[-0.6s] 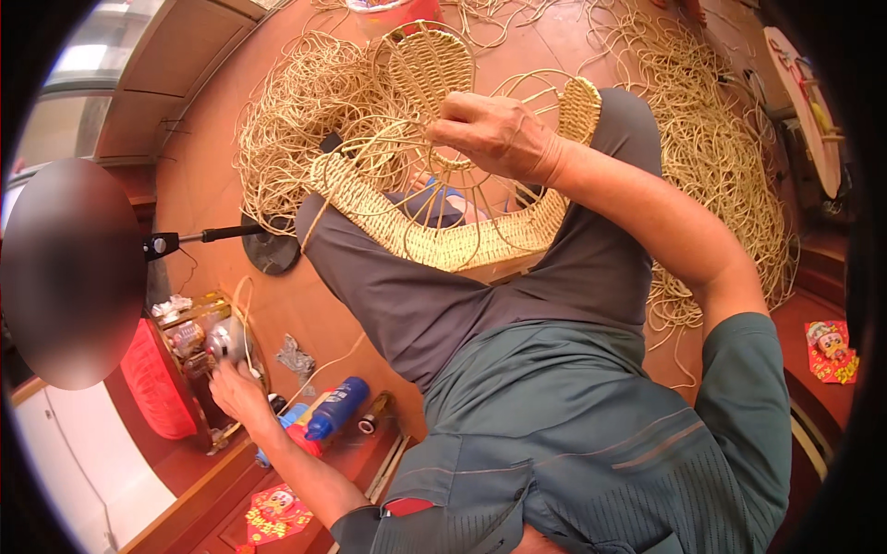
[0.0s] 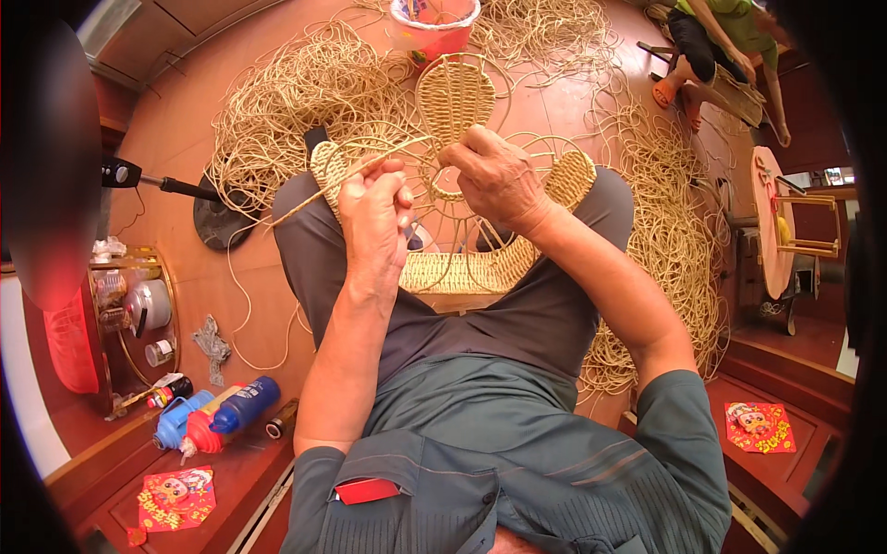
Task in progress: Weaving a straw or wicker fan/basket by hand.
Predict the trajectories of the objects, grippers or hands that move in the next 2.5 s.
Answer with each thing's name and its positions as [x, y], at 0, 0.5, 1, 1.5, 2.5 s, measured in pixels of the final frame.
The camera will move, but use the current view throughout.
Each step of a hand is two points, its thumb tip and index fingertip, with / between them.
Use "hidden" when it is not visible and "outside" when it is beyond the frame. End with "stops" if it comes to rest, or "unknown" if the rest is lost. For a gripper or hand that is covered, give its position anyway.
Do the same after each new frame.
straw weaving cord: [371, 163] [373, 166] [384, 178] [375, 177] [397, 186]
left hand: [404, 172]/[393, 151] [456, 179]/[450, 162] [435, 181]/[422, 185] [459, 183]/[446, 161] [390, 261]/[392, 277]
right hand: [466, 169]/[446, 159] [458, 172]/[447, 160] [457, 169]/[449, 159] [464, 166]/[446, 157] [444, 177]/[445, 158]

